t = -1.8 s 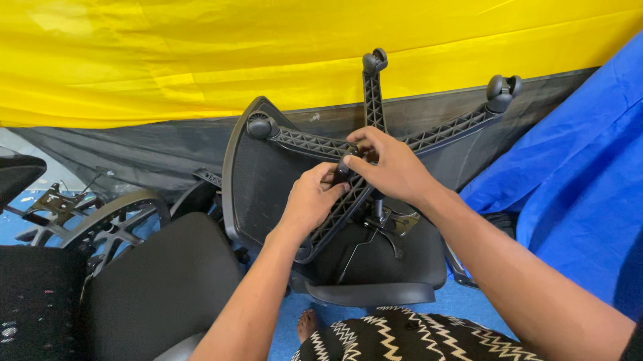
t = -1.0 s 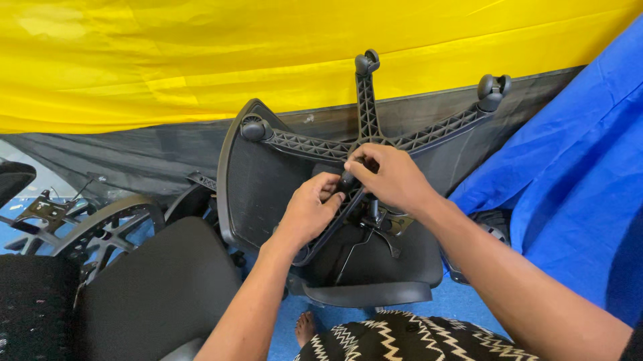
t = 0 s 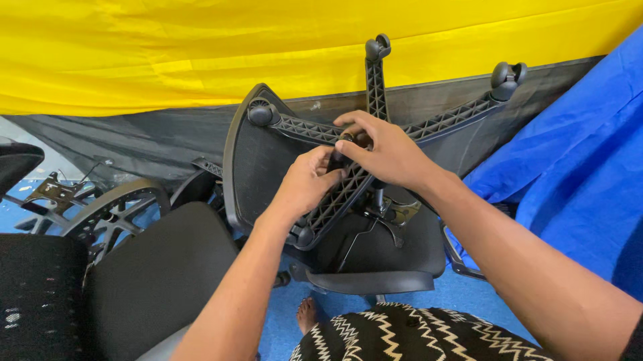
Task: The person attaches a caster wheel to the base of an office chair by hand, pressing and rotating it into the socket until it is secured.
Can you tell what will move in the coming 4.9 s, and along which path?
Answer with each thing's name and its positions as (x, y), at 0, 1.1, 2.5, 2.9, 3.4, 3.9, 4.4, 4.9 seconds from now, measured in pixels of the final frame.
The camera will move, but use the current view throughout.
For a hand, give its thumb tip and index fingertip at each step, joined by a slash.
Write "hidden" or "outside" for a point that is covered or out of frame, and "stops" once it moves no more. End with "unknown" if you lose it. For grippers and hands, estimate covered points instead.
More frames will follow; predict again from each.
black-handled screwdriver: (338, 160) (321, 154) (318, 158) (320, 160) (312, 159) (312, 165) (306, 163) (314, 161)
left hand: (344, 175)/(342, 156) (326, 172)/(319, 152) (324, 172)/(322, 153) (324, 173)/(324, 161) (328, 171)/(313, 155) (321, 176)/(307, 160) (321, 174)/(302, 158) (325, 175)/(306, 164)
right hand: (340, 146)/(338, 126) (318, 145)/(323, 119) (317, 143)/(311, 133) (316, 145)/(307, 129) (308, 148)/(303, 132) (302, 152)/(325, 144) (297, 151)/(305, 141) (306, 159)/(312, 145)

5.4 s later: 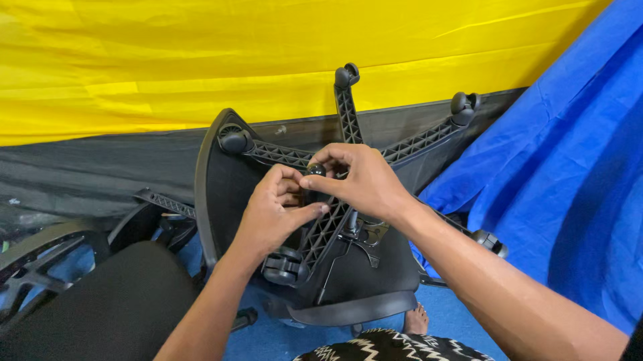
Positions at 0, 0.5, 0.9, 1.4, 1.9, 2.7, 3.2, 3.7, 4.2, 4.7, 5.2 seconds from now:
black-handled screwdriver: (314, 187) (322, 189) (330, 200) (341, 196) stops
left hand: (322, 210)/(305, 185) (328, 211)/(316, 188) (330, 220)/(329, 208) (339, 208)/(337, 195) (357, 206)/(356, 199) (348, 208)/(342, 193) (345, 206)/(342, 194) (346, 210)/(343, 192) (349, 217)/(340, 194) (333, 190)/(335, 185) (311, 181)/(320, 179)
right hand: (311, 184)/(317, 170) (315, 176)/(319, 173) (328, 178)/(327, 174) (342, 180)/(345, 173) (343, 177)/(333, 165) (352, 180)/(357, 174) (347, 184)/(343, 174) (350, 181)/(355, 184) (352, 181)/(364, 191) (346, 181)/(349, 183) (343, 187)/(341, 176)

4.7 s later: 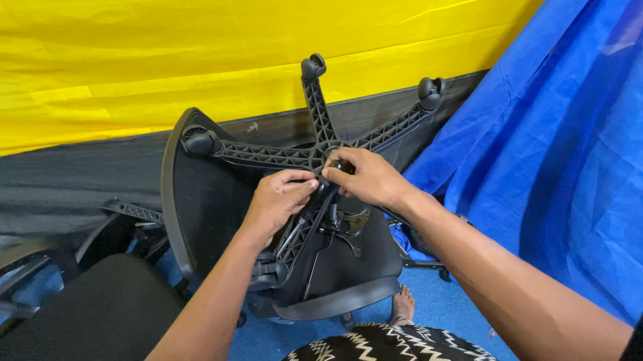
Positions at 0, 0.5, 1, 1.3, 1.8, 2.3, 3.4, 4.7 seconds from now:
left hand: (314, 184)/(316, 179) (291, 177)/(300, 175) (319, 209)/(309, 195) (322, 204)/(314, 190) (323, 205)/(318, 196) (324, 202)/(315, 189) (328, 212)/(320, 197) (329, 208)/(323, 196)
right hand: (326, 173)/(330, 176) (324, 179)/(322, 169) (321, 177)/(333, 177) (319, 176)/(322, 170) (323, 169)/(327, 173) (326, 171)/(335, 177) (334, 173)/(350, 184) (327, 174)/(343, 184)

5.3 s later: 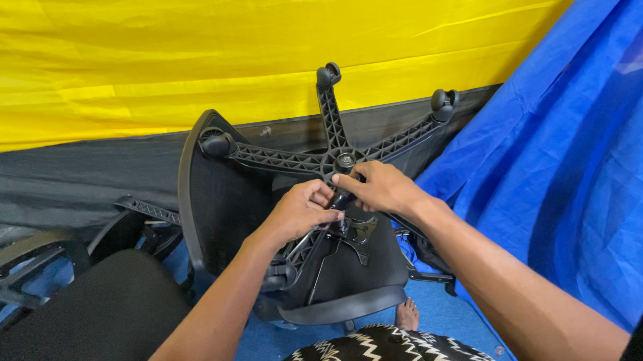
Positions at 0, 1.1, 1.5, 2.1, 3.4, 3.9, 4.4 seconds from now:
left hand: (339, 216)/(333, 202) (346, 206)/(345, 193) (344, 208)/(341, 198) (345, 208)/(342, 202) (345, 213)/(340, 200) (341, 211)/(339, 200) (332, 201)/(336, 197)
right hand: (341, 181)/(355, 194) (341, 182)/(352, 188) (342, 181)/(361, 197) (343, 176)/(354, 184) (347, 177)/(359, 186) (344, 177)/(352, 186) (347, 185)/(340, 175)

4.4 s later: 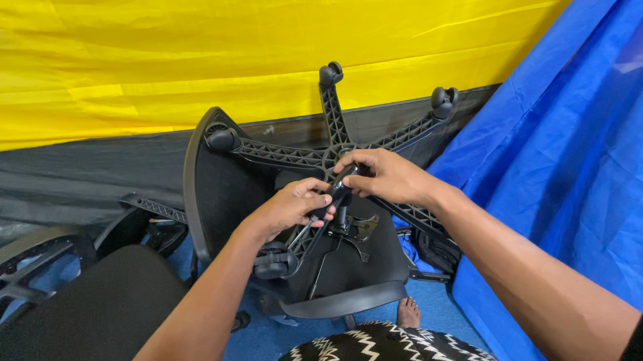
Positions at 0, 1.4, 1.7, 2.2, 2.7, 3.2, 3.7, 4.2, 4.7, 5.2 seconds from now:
black-handled screwdriver: (337, 193) (318, 185) (327, 187) (340, 195) (338, 196) (338, 193) (340, 197) (337, 196) (341, 200) (345, 203)
left hand: (328, 199)/(332, 195) (330, 198)/(318, 178) (328, 191)/(331, 186) (335, 208)/(332, 201) (336, 214)/(339, 206) (335, 213)/(335, 208) (335, 211)/(338, 207) (331, 203)/(335, 206) (334, 215)/(336, 209) (337, 226)/(337, 212)
right hand: (342, 182)/(336, 174) (317, 167)/(328, 166) (329, 172)/(320, 166) (348, 182)/(346, 172) (344, 182)/(341, 175) (344, 181)/(339, 176) (337, 174)/(338, 181) (341, 178)/(341, 173) (348, 178)/(354, 185) (354, 182)/(374, 199)

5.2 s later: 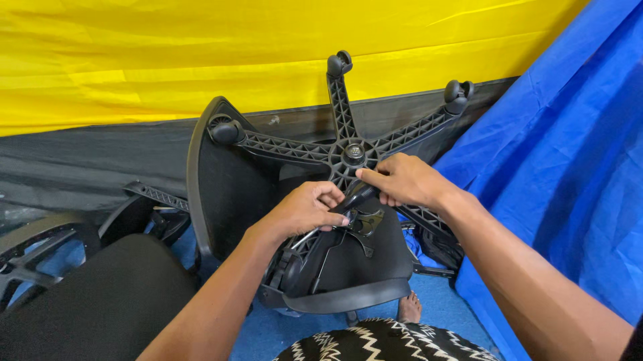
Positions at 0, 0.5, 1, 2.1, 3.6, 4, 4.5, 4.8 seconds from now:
black-handled screwdriver: (353, 198) (353, 200) (355, 201) (357, 196) (339, 197) (341, 200) (348, 199) (355, 195)
left hand: (343, 221)/(344, 206) (341, 221)/(346, 212) (351, 219)/(351, 203) (351, 209)/(355, 202) (326, 226)/(335, 207) (328, 223)/(331, 210) (338, 221)/(338, 219) (356, 208)/(355, 206)
right hand: (363, 176)/(383, 194) (359, 182)/(370, 190) (357, 179)/(374, 198) (363, 184)/(366, 184) (349, 170)/(353, 159) (349, 169)/(363, 172) (356, 175)/(356, 184) (362, 178)/(360, 173)

